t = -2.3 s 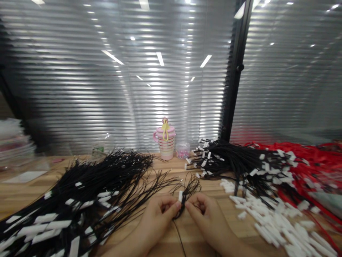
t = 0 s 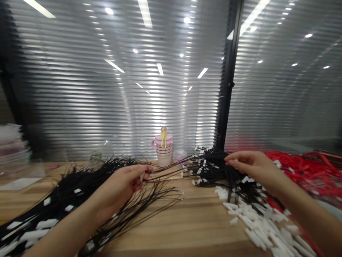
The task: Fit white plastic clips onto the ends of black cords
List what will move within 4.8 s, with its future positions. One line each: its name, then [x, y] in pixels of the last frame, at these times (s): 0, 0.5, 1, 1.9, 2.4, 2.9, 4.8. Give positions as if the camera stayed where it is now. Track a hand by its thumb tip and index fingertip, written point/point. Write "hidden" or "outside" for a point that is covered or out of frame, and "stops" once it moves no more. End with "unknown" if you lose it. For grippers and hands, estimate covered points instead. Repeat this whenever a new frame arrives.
black cord bundle with white clip: [184, 164] [179, 165] [172, 169] [194, 164] [233, 159] hidden hidden
left hand: [149, 167]/[154, 169] [123, 159]/[125, 160] [106, 156]/[110, 159] [153, 184]/[153, 174] [169, 220]/[172, 217] [171, 221]/[173, 221] unknown
right hand: [228, 162]/[226, 161] [228, 155]/[228, 158] [222, 184]/[216, 184] [230, 156]/[231, 154] [260, 150]/[263, 151] unknown

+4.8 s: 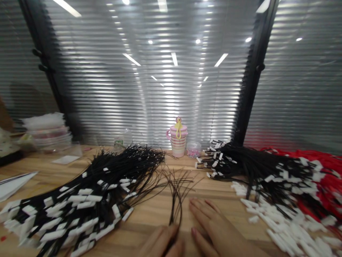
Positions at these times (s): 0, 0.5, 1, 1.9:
black cord bundle with white clip: hidden [204, 220] [203, 225] [186, 235]
right hand: [196, 231]/[188, 206] [208, 226]/[190, 207] [200, 225]/[192, 216] [217, 213]/[206, 212]

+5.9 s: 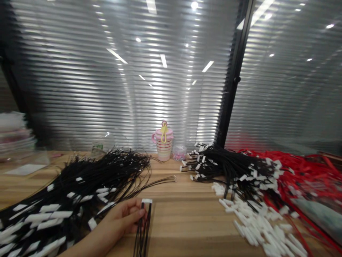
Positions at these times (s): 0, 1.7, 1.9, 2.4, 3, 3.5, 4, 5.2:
black cord bundle with white clip: [143, 228] [141, 239] [141, 238] [153, 237] [179, 222] [182, 225] [179, 221] [181, 238]
small white plastic clip: hidden hidden [219, 199] [196, 200] [189, 193] [197, 198] [181, 206] [188, 196]
left hand: [149, 210]/[147, 214] [148, 213]/[143, 213] [146, 212]/[144, 211] [156, 203]/[156, 206] [180, 188]/[184, 192] [179, 189]/[181, 199] [178, 190]/[180, 194] [187, 204]/[188, 213]

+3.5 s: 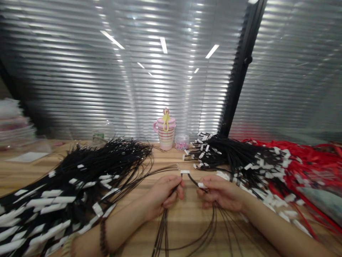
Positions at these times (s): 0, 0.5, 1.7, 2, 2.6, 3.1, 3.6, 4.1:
black cord bundle with white clip: [186, 211] [183, 207] [185, 222] [187, 220] [188, 223] [187, 223] [185, 226] [184, 224]
small white plastic clip: [201, 186] [185, 193] [192, 184] [189, 186] [189, 188] stops
left hand: [183, 177]/[185, 186] [182, 177]/[183, 181] [191, 190]/[192, 199] [188, 186]/[190, 194] [188, 189]/[191, 192] [187, 190]/[191, 195] [190, 191]/[190, 200] [188, 190]/[186, 196]
right hand: [202, 184]/[201, 190] [188, 194]/[189, 200] [195, 183]/[196, 184] [192, 184]/[193, 186] [192, 186]/[193, 188] [192, 187]/[193, 188] [190, 190]/[194, 192] [191, 189]/[193, 188]

